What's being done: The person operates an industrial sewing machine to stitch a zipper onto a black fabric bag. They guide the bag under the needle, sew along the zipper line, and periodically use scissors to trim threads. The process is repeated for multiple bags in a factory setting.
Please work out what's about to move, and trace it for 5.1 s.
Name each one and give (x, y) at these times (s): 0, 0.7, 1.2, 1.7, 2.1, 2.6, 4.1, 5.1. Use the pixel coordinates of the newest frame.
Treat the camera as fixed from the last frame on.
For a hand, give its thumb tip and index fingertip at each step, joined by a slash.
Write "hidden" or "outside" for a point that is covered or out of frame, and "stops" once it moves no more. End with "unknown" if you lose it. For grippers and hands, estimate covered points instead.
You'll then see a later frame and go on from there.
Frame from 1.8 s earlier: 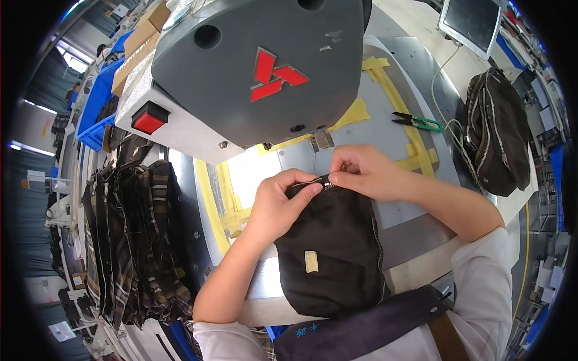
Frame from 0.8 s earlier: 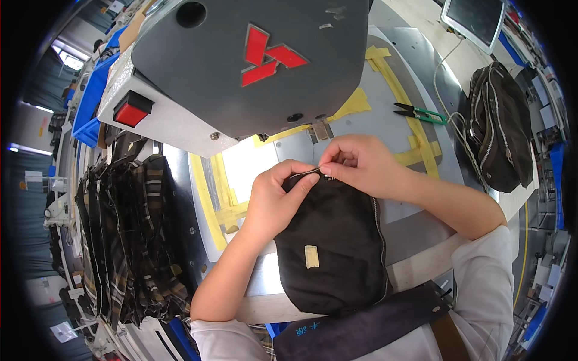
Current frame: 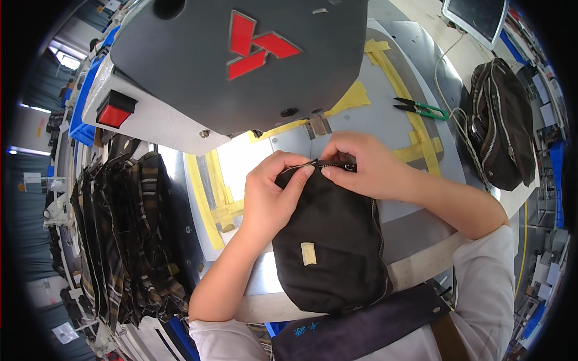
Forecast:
black zippered fabric bag: (328, 240) (331, 240) (333, 237) (339, 228) (339, 218) (339, 214) stops
left hand: (307, 170)/(303, 165) (311, 164)/(307, 161) (308, 160)/(303, 158) (307, 150)/(299, 148) (310, 139)/(299, 136) (307, 130)/(300, 122) (309, 155)/(307, 137) (314, 165)/(312, 140)
right hand: (326, 173)/(329, 163) (328, 171)/(333, 159) (327, 165)/(333, 154) (332, 140)/(338, 138) (333, 128)/(334, 122) (333, 127)/(328, 126) (336, 144)/(320, 131) (336, 124)/(336, 119)

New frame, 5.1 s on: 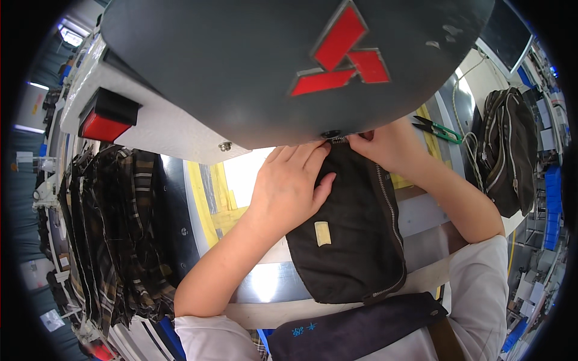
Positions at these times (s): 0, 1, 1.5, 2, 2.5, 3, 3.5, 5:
right hand: (351, 135)/(352, 129) (351, 140)/(350, 124) (346, 140)/(353, 127) (349, 129)/(347, 120) (351, 141)/(344, 138) (357, 149)/(348, 136) (357, 162)/(348, 148) (356, 165)/(351, 153)

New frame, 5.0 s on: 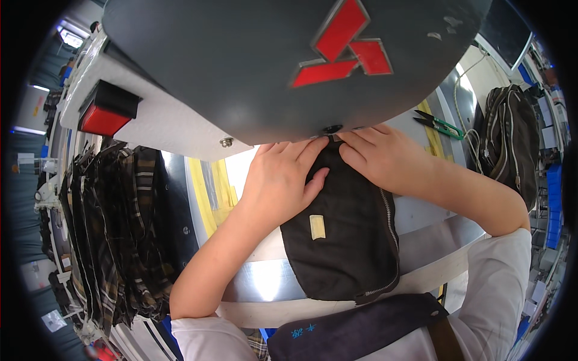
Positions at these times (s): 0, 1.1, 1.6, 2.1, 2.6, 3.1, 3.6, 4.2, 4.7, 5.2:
black zippered fabric bag: (343, 226) (345, 220) (348, 226) (348, 224) (345, 215) (341, 214) (329, 234) (332, 275) (332, 273) (334, 269)
green thread snips: (440, 125) (440, 125) (440, 125) (440, 125) (440, 125) (440, 125) (440, 125) (426, 117) (363, 186) (392, 140)
left hand: (317, 171)/(322, 141) (319, 166)/(321, 138) (326, 173)/(326, 147) (326, 169)/(326, 144) (328, 159)/(321, 135) (323, 160)/(319, 138) (324, 162)/(312, 151) (334, 224)/(335, 208) (335, 226)/(338, 210) (337, 210)/(335, 202)
right hand: (359, 162)/(354, 150) (361, 156)/(354, 144) (364, 164)/(358, 152) (363, 160)/(357, 149) (364, 152)/(358, 143) (360, 150)/(355, 137) (356, 183)/(352, 177) (421, 127)/(421, 108) (365, 179)/(374, 168) (374, 148)/(379, 133)

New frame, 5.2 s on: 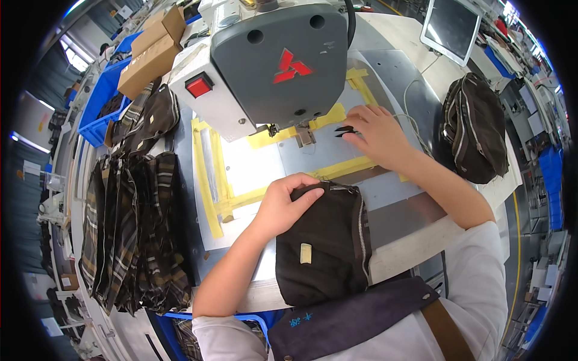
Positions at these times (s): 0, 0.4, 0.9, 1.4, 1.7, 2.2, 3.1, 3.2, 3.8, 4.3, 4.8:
black zippered fabric bag: (323, 245) (328, 248) (331, 252) (319, 229) (325, 241) (352, 219) (353, 223) (352, 222) (348, 224) stops
green thread snips: (352, 131) (364, 124) stops
left hand: (320, 193)/(318, 188) (317, 210)/(323, 209) (324, 223)/(328, 222) (276, 178)/(276, 175) (322, 215)/(323, 185) (318, 197)/(301, 180) (314, 176)/(319, 166) (317, 176)/(319, 168) (311, 172)/(311, 168) (306, 171)/(305, 169) (307, 172)/(306, 170)
right hand: (344, 143)/(347, 132) (348, 206)/(346, 197) (354, 212)/(352, 208) (337, 210)/(323, 202) (335, 203)/(325, 190) (339, 161)/(333, 153) (330, 156)/(328, 152) (328, 155)/(325, 152) (323, 164)/(322, 159) (331, 180)/(326, 176) (329, 179)/(325, 176)

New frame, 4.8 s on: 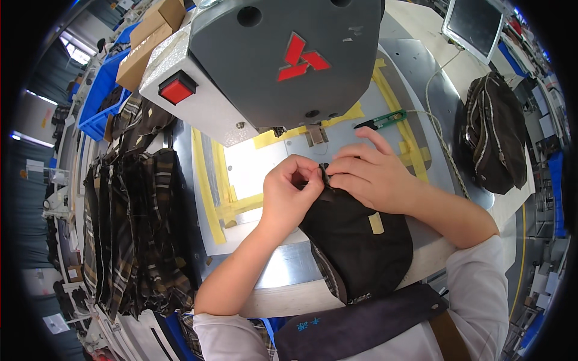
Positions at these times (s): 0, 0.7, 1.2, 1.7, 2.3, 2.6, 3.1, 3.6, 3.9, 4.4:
left hand: (318, 173)/(316, 171) (320, 177)/(321, 168) (326, 190)/(334, 186) (324, 187)/(321, 178) (324, 192)/(321, 188) (325, 194)/(326, 190) (324, 194)/(322, 186) (330, 190)/(325, 184) stops
right hand: (343, 184)/(339, 181) (342, 178)/(341, 175) (344, 175)/(349, 169) (345, 185)/(344, 180) (348, 193)/(347, 190) (346, 187)/(348, 181) (343, 187)/(349, 183) (344, 192)/(342, 180) (347, 182)/(344, 174) (345, 188)/(343, 182)

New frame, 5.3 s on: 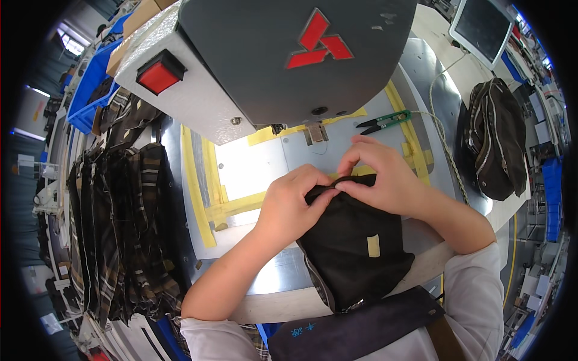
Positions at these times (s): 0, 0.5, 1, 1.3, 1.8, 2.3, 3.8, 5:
black zippered fabric bag: (355, 243) (357, 253) (356, 255) (357, 255) (351, 248) (349, 247) (346, 221) (350, 210)
left hand: (330, 194)/(326, 185) (329, 201)/(326, 192) (328, 206)/(327, 201) (327, 211)/(326, 209) (336, 197)/(325, 195) (336, 200)/(323, 198) (305, 143)/(298, 143) (296, 143)/(303, 136)
right hand: (343, 186)/(348, 178) (352, 208)/(357, 212) (355, 212)/(364, 219) (356, 214)/(365, 222) (341, 194)/(344, 183) (340, 191)/(342, 182) (326, 141)/(333, 135) (325, 127)/(326, 122)

